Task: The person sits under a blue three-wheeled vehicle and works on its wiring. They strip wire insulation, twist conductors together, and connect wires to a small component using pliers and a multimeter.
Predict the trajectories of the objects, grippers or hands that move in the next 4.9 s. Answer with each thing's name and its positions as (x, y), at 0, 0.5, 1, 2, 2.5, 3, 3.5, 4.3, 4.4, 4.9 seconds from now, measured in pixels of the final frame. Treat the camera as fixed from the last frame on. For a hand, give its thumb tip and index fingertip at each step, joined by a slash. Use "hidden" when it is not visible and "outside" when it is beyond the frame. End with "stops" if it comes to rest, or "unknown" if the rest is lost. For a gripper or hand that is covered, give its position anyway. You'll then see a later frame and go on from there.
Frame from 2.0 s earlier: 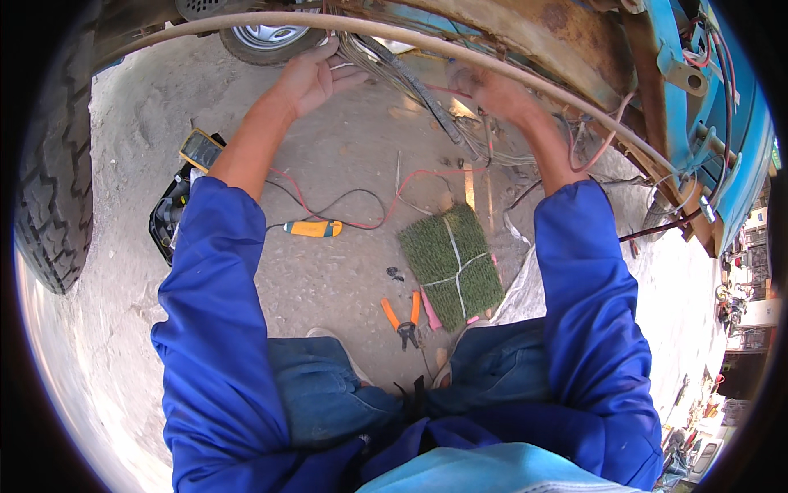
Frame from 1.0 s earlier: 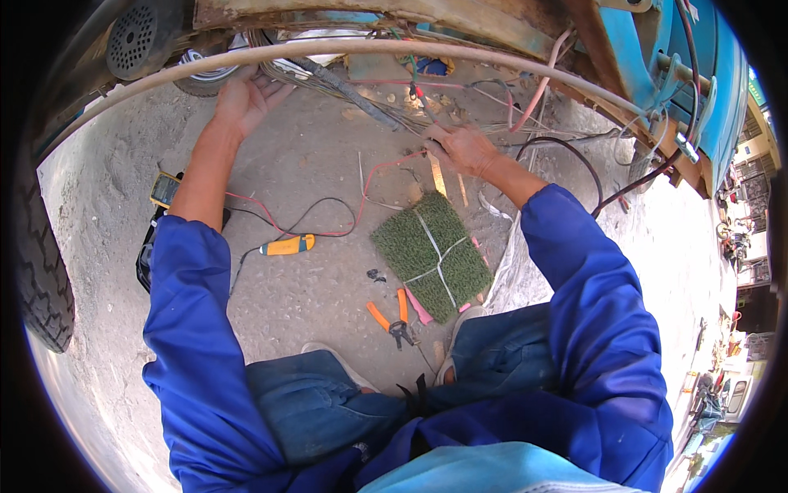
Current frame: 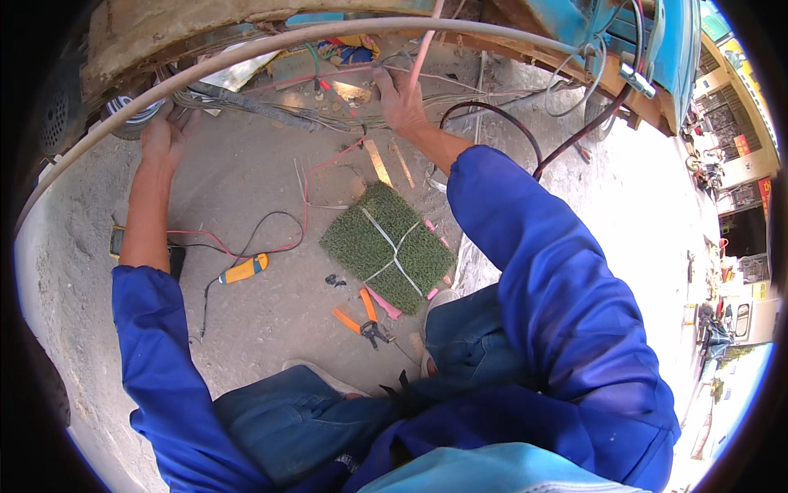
thin red wire with taped splice: (372, 68) (382, 65) (376, 67) (368, 67) (369, 69) (369, 82) (370, 96) (376, 97) (377, 93) (368, 96)
right hand: (376, 73)/(380, 86) (388, 67)/(383, 83) (379, 69)/(373, 86) (371, 69)/(363, 91) (379, 76)/(382, 92) (386, 87)/(396, 100) (393, 99)/(405, 112) (396, 102)/(395, 111) (398, 99)/(395, 107) (390, 96)/(398, 110)

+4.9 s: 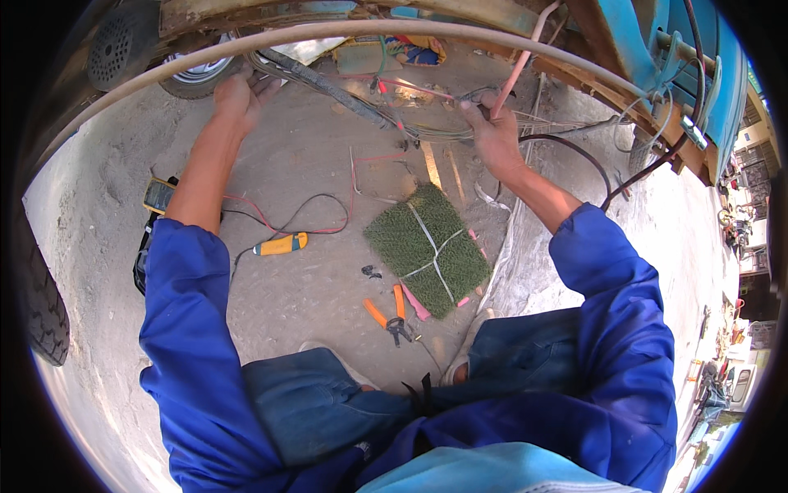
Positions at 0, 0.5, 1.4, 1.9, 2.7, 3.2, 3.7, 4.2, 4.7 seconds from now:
green artificial turf pad: (428, 251) (428, 251) (428, 251) (428, 251) (428, 262) (434, 277) (437, 280) (435, 290) (421, 348)
orange-handled wire stripper pliers: (390, 317) (390, 317) (390, 317) (390, 317) (390, 317) (390, 317) (386, 342) (369, 346) (336, 301)
thin red wire with taped splice: (454, 99) (459, 76) stops
left hand: (248, 65)/(257, 58) (247, 66)/(256, 61) (316, 159)/(349, 171) (264, 161)/(309, 153) (291, 167)/(311, 161) (288, 177)/(305, 169) (372, 335)/(379, 331) (354, 342)/(357, 340) (321, 305)/(325, 303)
right hand: (462, 102)/(467, 117) (450, 125)/(460, 94) (359, 248)/(338, 181) (367, 212)/(348, 163) (430, 234)/(405, 211) (429, 279)/(400, 252) (443, 271)/(423, 220) (442, 276)/(425, 238) (422, 338)/(387, 332)

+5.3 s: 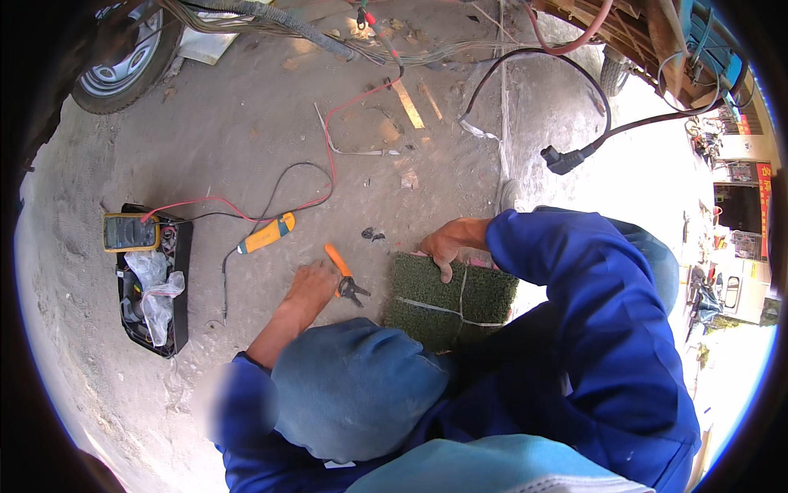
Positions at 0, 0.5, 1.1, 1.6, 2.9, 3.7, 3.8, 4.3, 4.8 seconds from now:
orange-handled wire stripper pliers: (342, 276) (343, 276) (388, 256) stops
thin red wire with taped splice: outside outside outside hidden hidden (451, 12) (461, 9) (460, 16) (450, 24)
thick pink-red cable: (587, 36) (587, 36) (587, 36) (587, 36) (587, 36) outside outside outside outside
left hand: (326, 283)/(330, 277) (332, 282)/(332, 276) (328, 227)/(321, 219) (495, 161)/(485, 143) (558, 89)/(469, 23) outside (553, 28)/outside outside outside
right hand: (445, 277)/(416, 273) (481, 300)/(485, 291) (413, 253)/(407, 259) (374, 126)/(362, 92) (503, 16)/outside (462, 17)/(449, 7) (469, 19)/(454, 7) (484, 28)/(463, 19) (480, 40)/(466, 30)

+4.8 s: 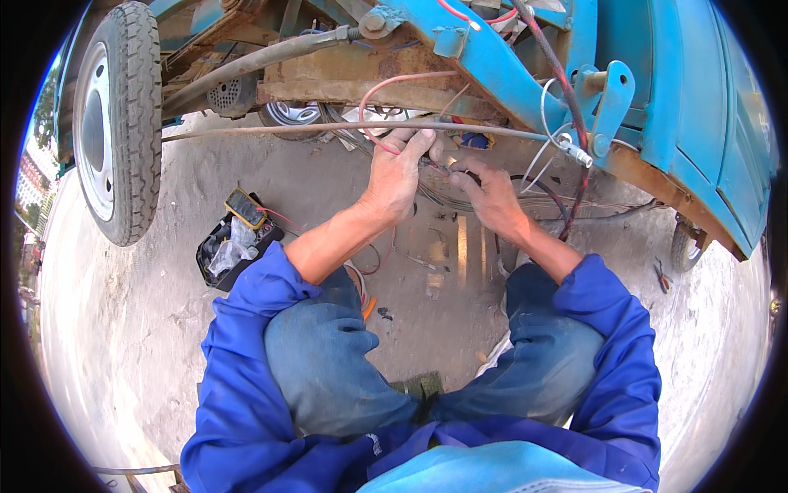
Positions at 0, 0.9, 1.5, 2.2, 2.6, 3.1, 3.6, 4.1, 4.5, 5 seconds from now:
thin red wire with taped splice: (440, 166) (443, 170) (446, 172) (459, 171) (461, 173) (461, 176) (463, 181) (467, 181) (469, 177) (473, 172)
thick pink-red cable: (364, 101) (363, 99) (360, 99) (370, 106) (375, 120) (379, 130) (396, 137) (402, 138) (400, 137) (395, 137)
left hand: (431, 132)/(439, 135) (435, 166)/(432, 156) (435, 168)/(434, 164) (444, 191)/(443, 166) (449, 180)/(447, 173) (451, 178)/(445, 176) (450, 183)/(445, 191) (450, 194)/(451, 185) (454, 193)/(451, 176) (452, 183)/(455, 173)
right hand: (454, 178)/(454, 172) (454, 178)/(458, 176) (455, 178)/(456, 176) (465, 179)/(459, 166) (468, 179)/(462, 165) (470, 184)/(467, 177) (470, 191)/(468, 187) (473, 188)/(470, 177) (472, 185)/(471, 183) (473, 179)/(468, 181)

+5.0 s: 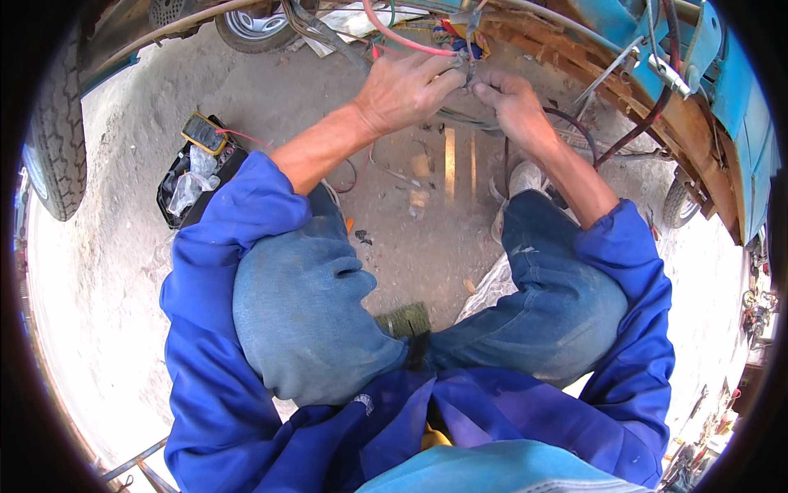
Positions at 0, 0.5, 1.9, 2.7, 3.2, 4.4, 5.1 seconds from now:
thick pink-red cable: (380, 27) (369, 23) (405, 30) (447, 20) (440, 32) (416, 51) (386, 22)
left hand: (450, 87)/(457, 75) (452, 89)/(457, 82) (451, 92)/(449, 76) (451, 101)/(442, 92) (446, 97)/(439, 80) (464, 100)/(464, 73) (457, 74)/(448, 79)
right hand: (476, 85)/(469, 88) (475, 82)/(470, 86) (463, 80)/(471, 75) (473, 68)/(476, 77) (472, 66)/(476, 77) (465, 94)/(462, 98) (460, 95)/(463, 92)

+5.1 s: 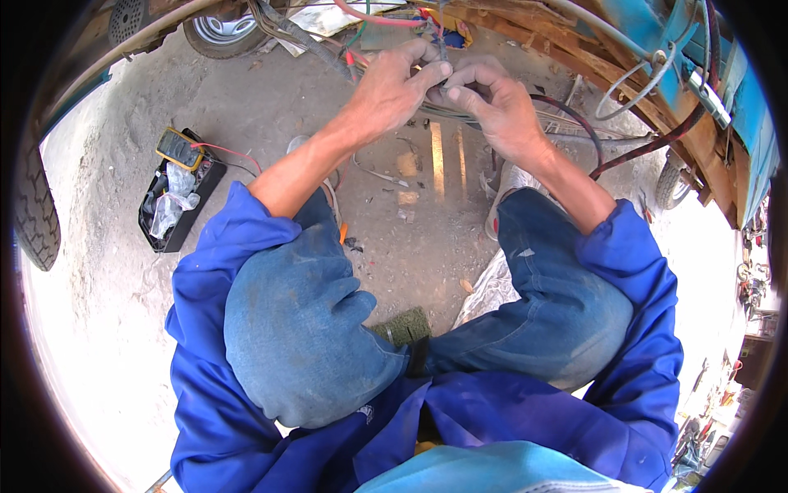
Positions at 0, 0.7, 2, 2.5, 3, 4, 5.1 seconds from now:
thick pink-red cable: (363, 16) (396, 35) (425, 37) (427, 37) (419, 35) (443, 38) (403, 51)
left hand: (445, 69)/(435, 75) (435, 90)/(436, 79) (440, 96)/(441, 81) (442, 91)/(447, 72) (435, 80)/(446, 61) (443, 86)/(443, 80) (439, 78)/(443, 62)
right hand: (450, 93)/(452, 88) (457, 88)/(457, 77) (462, 96)/(461, 85) (455, 89)/(452, 90) (460, 74)/(462, 73) (463, 97)/(464, 82) (465, 79)/(465, 74)

